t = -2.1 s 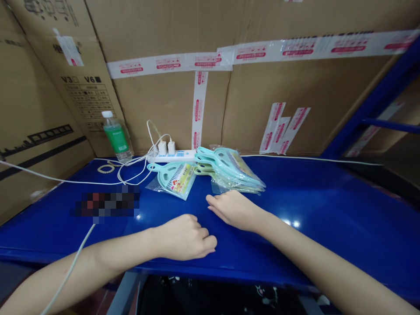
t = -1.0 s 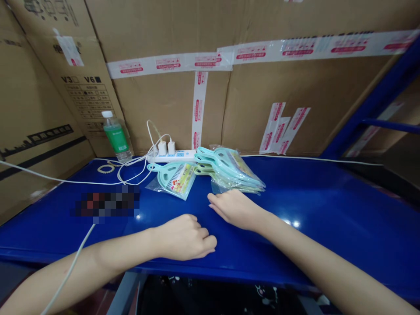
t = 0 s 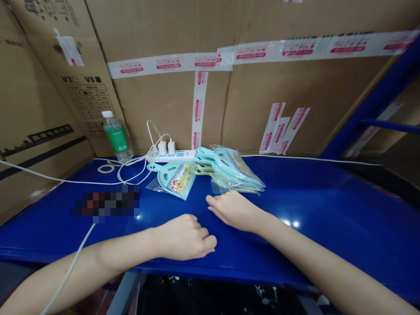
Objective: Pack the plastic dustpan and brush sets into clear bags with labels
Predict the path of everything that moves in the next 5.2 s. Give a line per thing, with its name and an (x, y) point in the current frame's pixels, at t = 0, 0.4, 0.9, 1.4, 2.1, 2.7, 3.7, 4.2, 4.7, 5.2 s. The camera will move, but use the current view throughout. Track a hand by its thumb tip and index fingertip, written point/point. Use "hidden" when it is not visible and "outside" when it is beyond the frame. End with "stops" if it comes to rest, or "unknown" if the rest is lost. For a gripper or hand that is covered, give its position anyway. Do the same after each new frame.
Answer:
bagged blue dustpan and brush set: (230, 164) (230, 164) (230, 164) (230, 164) (230, 164) (230, 164) (230, 164) (229, 158) (230, 156) (233, 155)
left hand: (214, 248)/(201, 246) (214, 248)/(200, 246) (215, 248)/(201, 246) (214, 249)/(201, 246) (214, 248)/(201, 246) (214, 248)/(201, 246) (214, 248)/(201, 246) (214, 248)/(202, 246) (214, 248)/(201, 246) (208, 200)/(210, 196)
right hand: (210, 207)/(213, 208) (210, 206)/(212, 207) (211, 205)/(213, 206) (212, 205)/(213, 205) (210, 205)/(212, 205) (212, 205)/(212, 205) (212, 197)/(206, 196) (218, 186)/(212, 160) (224, 180)/(217, 158) (230, 178)/(224, 158)

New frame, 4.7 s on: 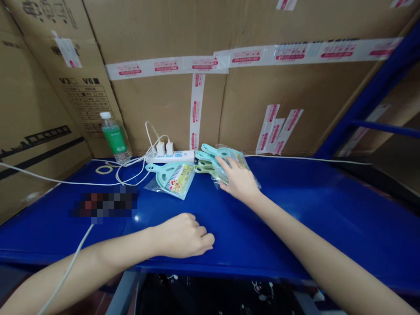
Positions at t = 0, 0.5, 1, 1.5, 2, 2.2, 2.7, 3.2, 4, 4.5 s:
light blue hand brush: (169, 177) (169, 177) (169, 177) (169, 177) (174, 171) (172, 173) (175, 176) (180, 188) (184, 195) (187, 199)
light blue dustpan: (175, 182) (175, 182) (175, 182) (175, 182) (181, 179) (179, 179) (179, 180) (183, 190) (192, 204) (195, 205)
clear plastic bag: (165, 185) (165, 185) (165, 185) (165, 185) (181, 186) (181, 188) (183, 187) (188, 192) (207, 216) (216, 220)
yellow paper label: (180, 179) (180, 179) (180, 179) (180, 179) (184, 179) (184, 180) (185, 181) (191, 189) (200, 204) (204, 206)
stack of bagged dustpan sets: (224, 169) (227, 168) (234, 166) (254, 164) (263, 169) stops
bagged blue dustpan and brush set: (227, 156) (230, 155) (237, 153) (260, 152) (264, 159) stops
left hand: (212, 246)/(199, 244) (206, 199)/(207, 195) (219, 165)/(216, 163) (230, 168)/(230, 162) (173, 183)/(181, 177) (175, 188)/(187, 181) (165, 194)/(182, 186) (184, 216)/(189, 207) (195, 239)/(192, 235) (202, 233)/(209, 234)
right hand: (222, 180)/(214, 159) (227, 178)/(221, 158) (234, 177)/(225, 158) (253, 174)/(247, 156) (215, 182)/(210, 166) (201, 194)/(195, 182) (185, 205)/(187, 201) (201, 214)/(204, 214) (228, 222)/(219, 220) (213, 206)/(219, 208)

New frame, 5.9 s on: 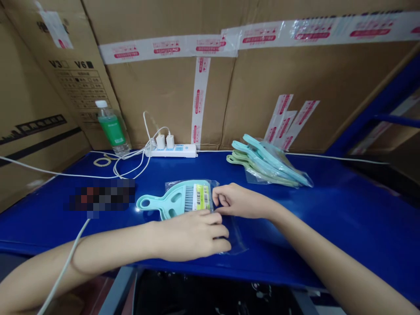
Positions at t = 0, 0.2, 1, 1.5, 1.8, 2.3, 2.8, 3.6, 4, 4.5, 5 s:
light blue hand brush: (184, 200) (184, 198) (184, 200) (185, 199) (185, 198) (183, 211) (186, 208) (202, 192) (201, 192) (217, 174) (207, 195)
light blue dustpan: (190, 205) (190, 201) (191, 203) (195, 214) (196, 211) (191, 219) (193, 215) (210, 198) (209, 197) (225, 178) (214, 199)
clear plastic bag: (211, 210) (212, 203) (212, 205) (207, 224) (206, 219) (198, 224) (201, 218) (209, 209) (205, 213) (118, 145) (123, 160)
yellow paper label: (201, 198) (202, 196) (204, 194) (220, 207) (228, 193) (182, 163) stops
left hand: (217, 243)/(227, 245) (223, 238)/(222, 241) (231, 237)/(225, 241) (196, 229)/(200, 229) (191, 232)/(199, 229) (137, 212)/(160, 200) (157, 204)/(176, 194) (175, 198)/(191, 196) (185, 222)/(196, 218) (110, 185)/(122, 170) (117, 184)/(123, 178)
right hand: (219, 211)/(219, 208) (222, 208)/(221, 206) (206, 207)/(209, 190) (210, 200)/(209, 179) (222, 186)/(214, 175) (182, 167)/(171, 147) (203, 175)/(202, 177) (220, 182)/(214, 172) (221, 180)/(218, 172) (234, 169)/(231, 160) (225, 183)/(218, 176)

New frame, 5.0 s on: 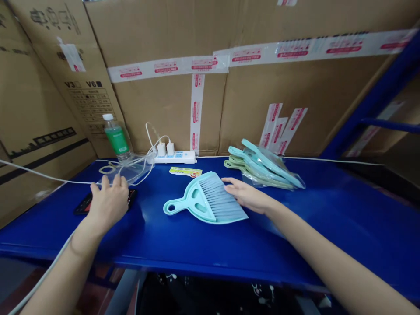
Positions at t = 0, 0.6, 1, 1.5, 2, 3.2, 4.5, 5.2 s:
light blue hand brush: (206, 200) (211, 199) (211, 204) (217, 190) (227, 184) (234, 191) stops
light blue dustpan: (213, 204) (217, 204) (218, 211) (222, 194) (221, 165) (219, 162) stops
stack of bagged dustpan sets: (264, 169) (269, 168) (282, 170) (274, 170) stops
bagged blue dustpan and brush set: (267, 157) (270, 159) (284, 161) (285, 160) (285, 160) (286, 157) (203, 206) (205, 208)
left hand: (122, 190)/(127, 185) (187, 204)/(197, 189) (191, 206)/(196, 185) (198, 205)/(200, 180) (202, 172)/(204, 163) (200, 168)/(205, 168) (183, 228)/(191, 190) (176, 219)/(192, 188)
right hand: (222, 188)/(216, 181) (226, 164)/(215, 166) (234, 161)/(226, 164) (207, 218)/(214, 219) (225, 189)/(230, 198) (270, 158)/(274, 157) (222, 220)/(229, 214) (246, 209)/(233, 207)

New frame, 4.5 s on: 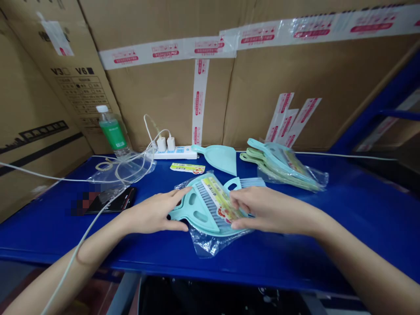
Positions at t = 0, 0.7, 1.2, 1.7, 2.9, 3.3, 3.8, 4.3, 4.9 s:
bagged blue dustpan and brush set: (209, 207) (211, 208) (209, 211) (208, 208) (207, 210) (210, 217) (208, 226) (208, 197) (213, 187)
yellow paper label: (220, 199) (225, 202) (223, 205) (222, 202) (223, 205) (244, 180) (182, 167) stops
left hand: (186, 230)/(195, 189) (179, 219)/(196, 186) (177, 217)/(194, 187) (177, 210)/(192, 177) (177, 210)/(193, 178) (175, 214)/(193, 186) (175, 222)/(193, 196) (179, 200)/(194, 188) (186, 206)/(200, 200)
right hand: (229, 221)/(238, 215) (255, 209)/(241, 207) (243, 199)/(230, 197) (224, 190)/(235, 199) (220, 197)/(219, 184) (234, 171)/(233, 165) (188, 165)/(184, 163) (229, 179)/(228, 179) (222, 184)/(217, 176)

